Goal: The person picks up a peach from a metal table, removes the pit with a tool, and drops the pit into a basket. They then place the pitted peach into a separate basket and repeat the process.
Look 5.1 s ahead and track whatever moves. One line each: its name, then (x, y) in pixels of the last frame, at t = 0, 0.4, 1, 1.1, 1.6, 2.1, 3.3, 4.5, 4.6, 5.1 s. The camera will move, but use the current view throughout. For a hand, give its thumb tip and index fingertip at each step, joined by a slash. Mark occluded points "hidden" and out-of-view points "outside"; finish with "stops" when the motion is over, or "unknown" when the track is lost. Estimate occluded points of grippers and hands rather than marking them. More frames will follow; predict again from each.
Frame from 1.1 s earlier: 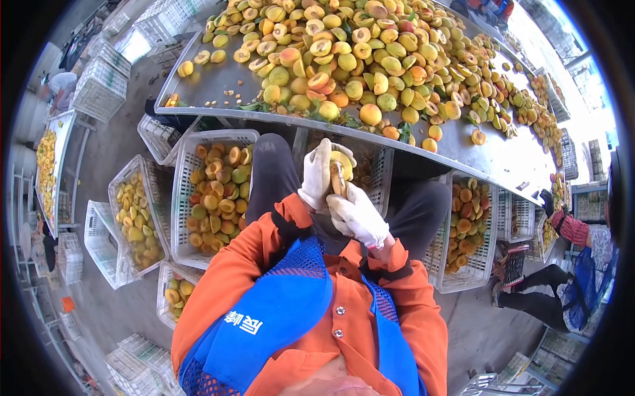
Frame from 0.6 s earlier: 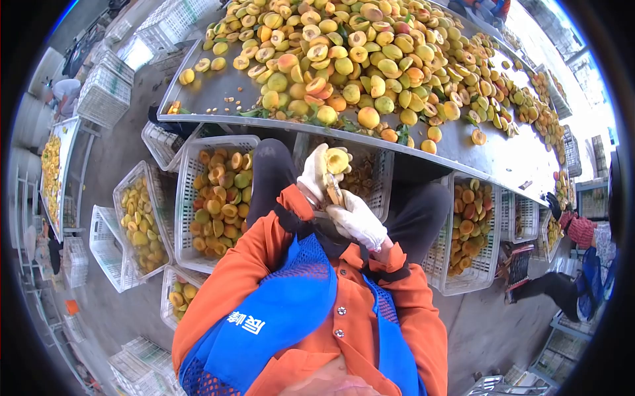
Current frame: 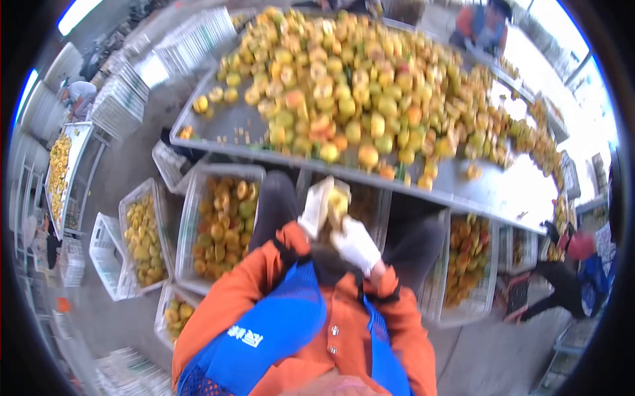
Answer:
wooden-handled pitting tool: (334, 222) (341, 230) (346, 222) (346, 222) (343, 203) (316, 206) (320, 223) (345, 233) (355, 234) (371, 229)
yellow-green peach half: (284, 120) (284, 120) (284, 120) (279, 112) (267, 109) (287, 185) (310, 217) (341, 209) (320, 211) hidden
left hand: (331, 181)/(345, 191) (325, 179)/(340, 185) (267, 133)/(266, 127) (282, 123)/(280, 113) (262, 107)/(275, 106) (279, 174)/(299, 166) (306, 189)/(321, 194) (324, 187)/(336, 191) (303, 189)/(311, 190) (358, 234)/(366, 222)
right hand: (333, 233)/(337, 230) (339, 247)/(333, 238) (342, 234)/(351, 230) (342, 233)/(351, 230) (337, 213)/(343, 203) (310, 221)/(319, 212) (318, 242)/(321, 233) (347, 243)/(348, 232) (354, 246)/(358, 228) (373, 245)/(373, 225)

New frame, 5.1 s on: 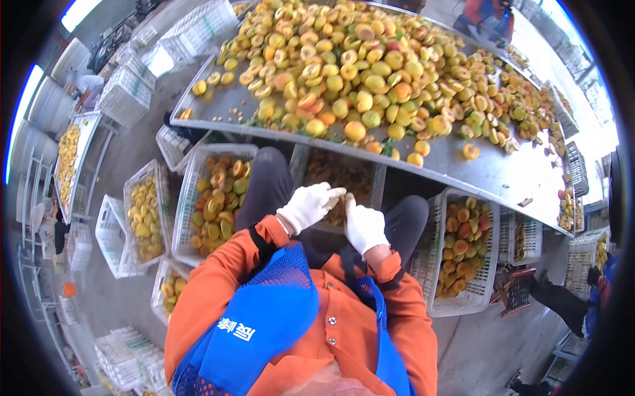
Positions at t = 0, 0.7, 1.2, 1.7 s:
wooden-handled pitting tool: (349, 200) (414, 168) (425, 156) (430, 158)
white plastic basket of peach pits: (338, 183) (335, 186) (345, 182) (341, 160)
left hand: (334, 203)/(342, 191) (293, 235)/(297, 241) (335, 209)/(334, 209) (316, 126)/(317, 122)
right hand: (351, 217)/(351, 196) (410, 176)/(418, 165) (425, 163)/(427, 152) (432, 167)/(435, 155)

